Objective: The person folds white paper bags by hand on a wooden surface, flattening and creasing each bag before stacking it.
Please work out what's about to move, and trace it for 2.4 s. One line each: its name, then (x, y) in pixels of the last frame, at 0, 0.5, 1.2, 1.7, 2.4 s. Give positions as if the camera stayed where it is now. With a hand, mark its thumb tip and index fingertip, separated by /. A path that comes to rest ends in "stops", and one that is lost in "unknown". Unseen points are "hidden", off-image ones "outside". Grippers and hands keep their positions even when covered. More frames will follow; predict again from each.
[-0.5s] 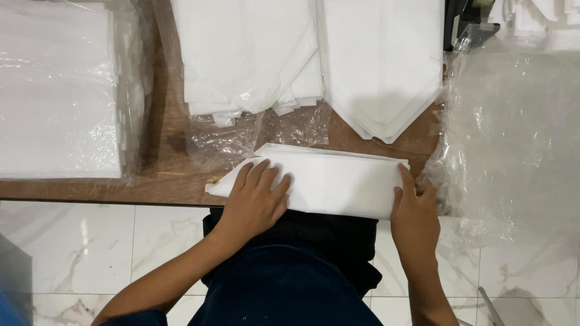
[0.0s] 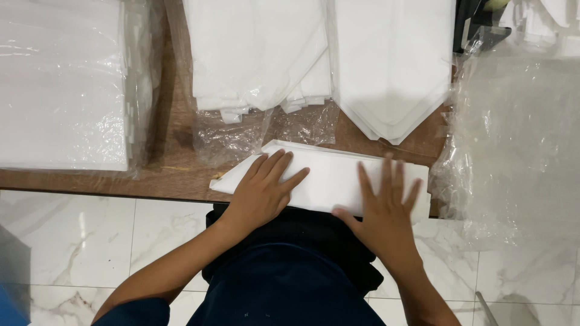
folded white paper bag: (326, 181) (316, 177) (351, 174) (408, 150) (457, 152)
left hand: (288, 188)/(306, 169) (270, 191)/(286, 173) (306, 193)/(330, 181) (351, 215)/(378, 204) (344, 237)/(337, 200)
right hand: (335, 208)/(363, 163) (327, 194)/(337, 156) (371, 178)/(387, 187) (394, 181)/(427, 162) (445, 188)/(493, 153)

